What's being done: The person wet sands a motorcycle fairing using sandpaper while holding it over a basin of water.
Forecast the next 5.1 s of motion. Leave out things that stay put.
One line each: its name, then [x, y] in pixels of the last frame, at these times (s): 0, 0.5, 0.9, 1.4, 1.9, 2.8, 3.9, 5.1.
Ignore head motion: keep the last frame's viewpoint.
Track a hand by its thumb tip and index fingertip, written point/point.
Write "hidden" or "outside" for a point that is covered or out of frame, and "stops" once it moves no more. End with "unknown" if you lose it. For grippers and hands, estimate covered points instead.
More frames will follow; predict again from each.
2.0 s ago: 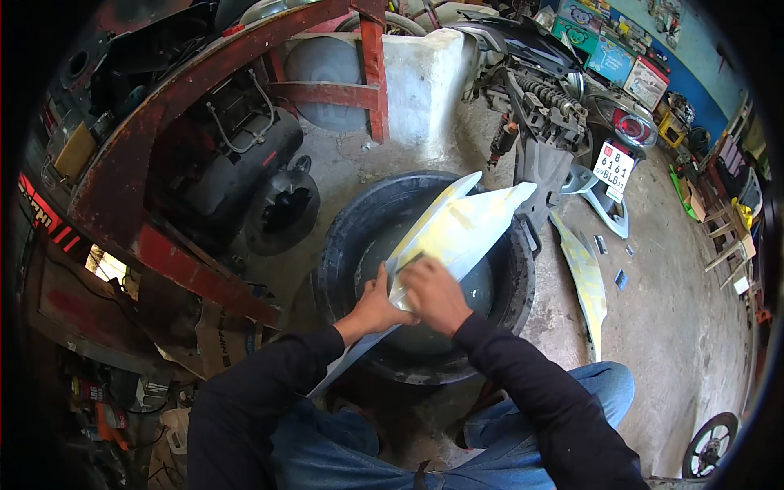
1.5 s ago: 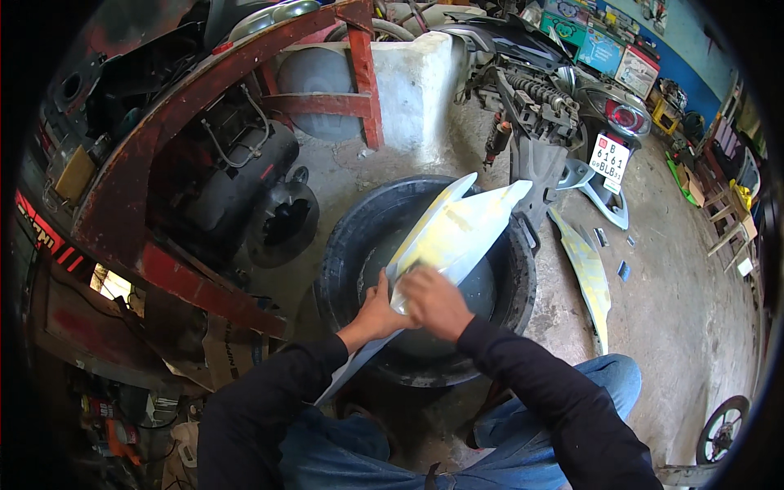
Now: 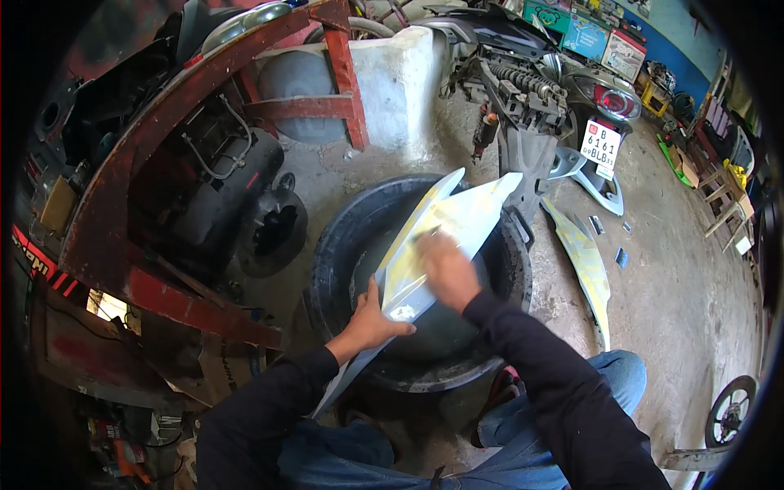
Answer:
small dark piece of sandpaper: [429, 238] [435, 240] [419, 254] [408, 249] [423, 227] [407, 256] [413, 255] [408, 250]
right hand: [427, 258]/[417, 243] [437, 252]/[432, 238] [420, 277]/[414, 257] [413, 274]/[402, 255] [421, 249]/[417, 227] [413, 274]/[403, 258] [420, 279]/[409, 259] [415, 266]/[405, 249]

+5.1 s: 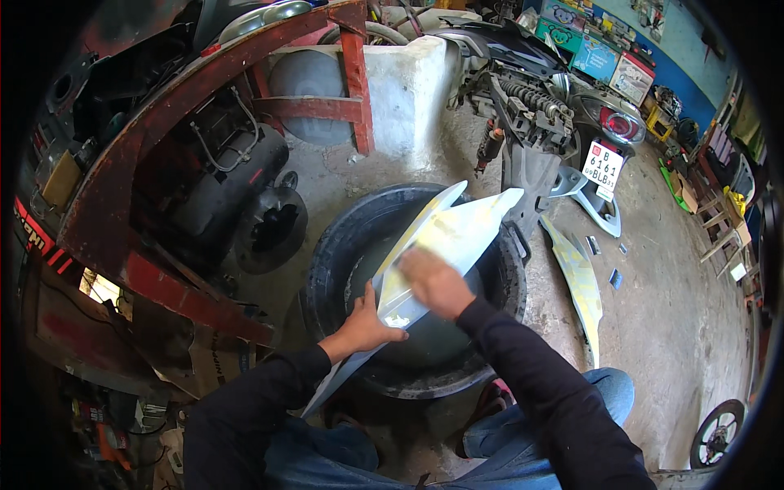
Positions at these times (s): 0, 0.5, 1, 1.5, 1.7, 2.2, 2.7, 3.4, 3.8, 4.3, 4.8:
small dark piece of sandpaper: [409, 256] [405, 267] [407, 257] [412, 253] [428, 231] [424, 237] [424, 240] [411, 259] [430, 235] [424, 243] [407, 260]

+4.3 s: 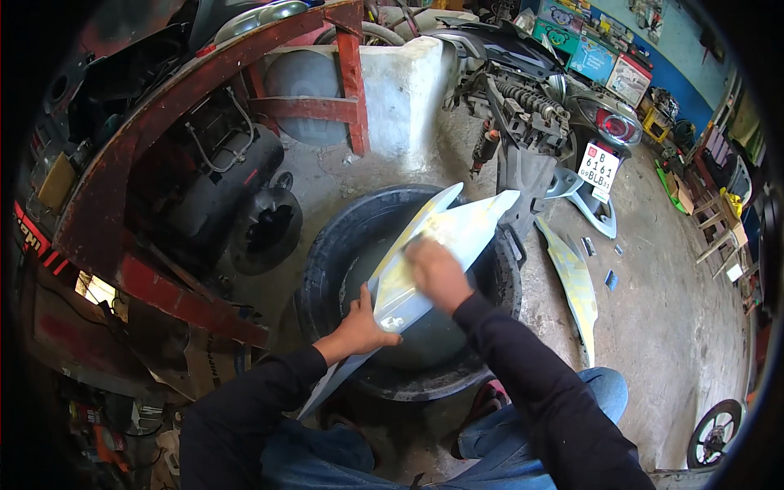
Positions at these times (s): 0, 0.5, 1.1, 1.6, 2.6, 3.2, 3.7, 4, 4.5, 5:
small dark piece of sandpaper: [415, 245] [399, 261] [428, 234] [408, 250] [401, 272] [434, 324] [430, 320] [402, 258] [413, 249] [394, 267]
left hand: [396, 339]/[355, 280] [394, 340]/[354, 281] [395, 340]/[355, 281] [393, 339]/[354, 280] [394, 339]/[354, 281] [389, 341]/[349, 270] [386, 334]/[353, 262] [388, 331]/[362, 256] [391, 329]/[358, 260] [390, 329]/[358, 262]
right hand: [414, 262]/[409, 249] [405, 278]/[400, 262] [428, 252]/[420, 238] [411, 266]/[405, 248] [404, 289]/[395, 273] [440, 320]/[438, 315] [427, 307]/[418, 308] [405, 269]/[392, 263] [411, 266]/[406, 247] [400, 272]/[397, 252]

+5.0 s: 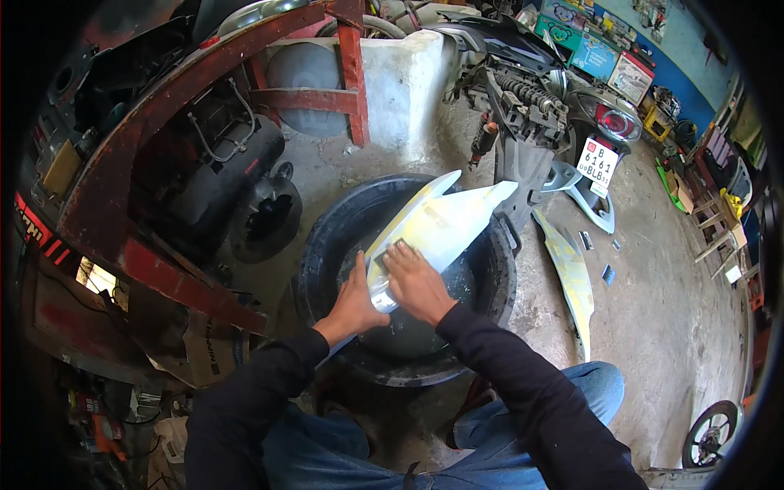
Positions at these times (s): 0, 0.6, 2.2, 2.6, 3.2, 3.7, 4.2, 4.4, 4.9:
small dark piece of sandpaper: [393, 254] [403, 237] [425, 224] [405, 247] [423, 225] [425, 225] [404, 240] [400, 246] [407, 236]
right hand: [398, 259]/[396, 239] [400, 254]/[399, 235] [412, 254]/[409, 235] [405, 264]/[400, 244] [413, 248]/[412, 228] [421, 242]/[421, 220] [406, 260]/[401, 241] [398, 270]/[390, 251] [408, 257]/[402, 237]

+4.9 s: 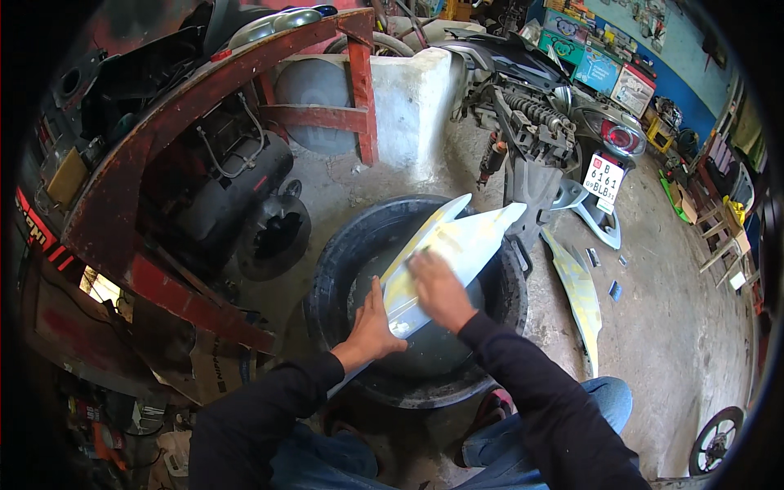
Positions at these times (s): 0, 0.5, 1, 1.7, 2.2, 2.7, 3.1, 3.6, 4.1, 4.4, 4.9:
small dark piece of sandpaper: [418, 258] [434, 246] [432, 248] [409, 270] [426, 254] [444, 249] [412, 276] [427, 247] [437, 256] stops
right hand: [419, 279]/[412, 259] [434, 259]/[432, 243] [431, 269]/[425, 248] [413, 296]/[401, 281] [428, 272]/[419, 253] [443, 266]/[438, 245] [420, 298]/[408, 284] [430, 267]/[424, 247] [439, 273]/[434, 256] [433, 279]/[432, 260] [440, 281]/[435, 263]

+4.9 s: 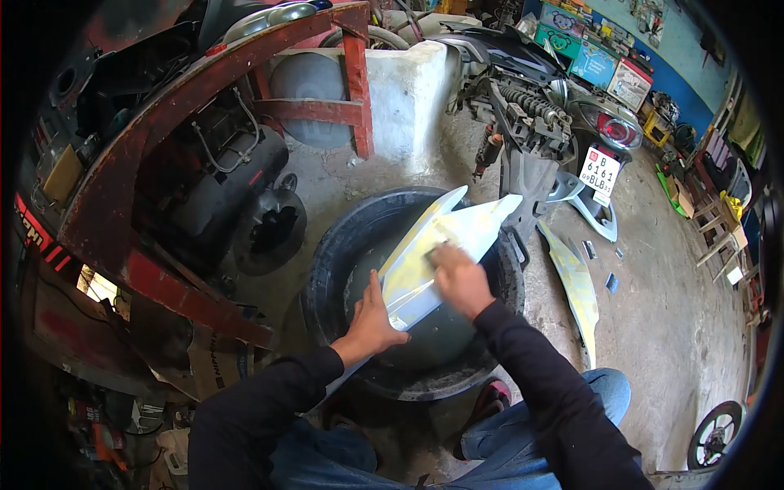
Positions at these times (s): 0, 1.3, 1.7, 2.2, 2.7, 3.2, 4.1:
small dark piece of sandpaper: [436, 254] [420, 268] [437, 246] [427, 250] [415, 266] [408, 264] [414, 250]
right hand: [437, 272]/[432, 255] [422, 290]/[416, 274] [435, 263]/[433, 245] [427, 267]/[423, 250] [421, 286]/[412, 268] [411, 287]/[402, 273] [417, 267]/[409, 253]

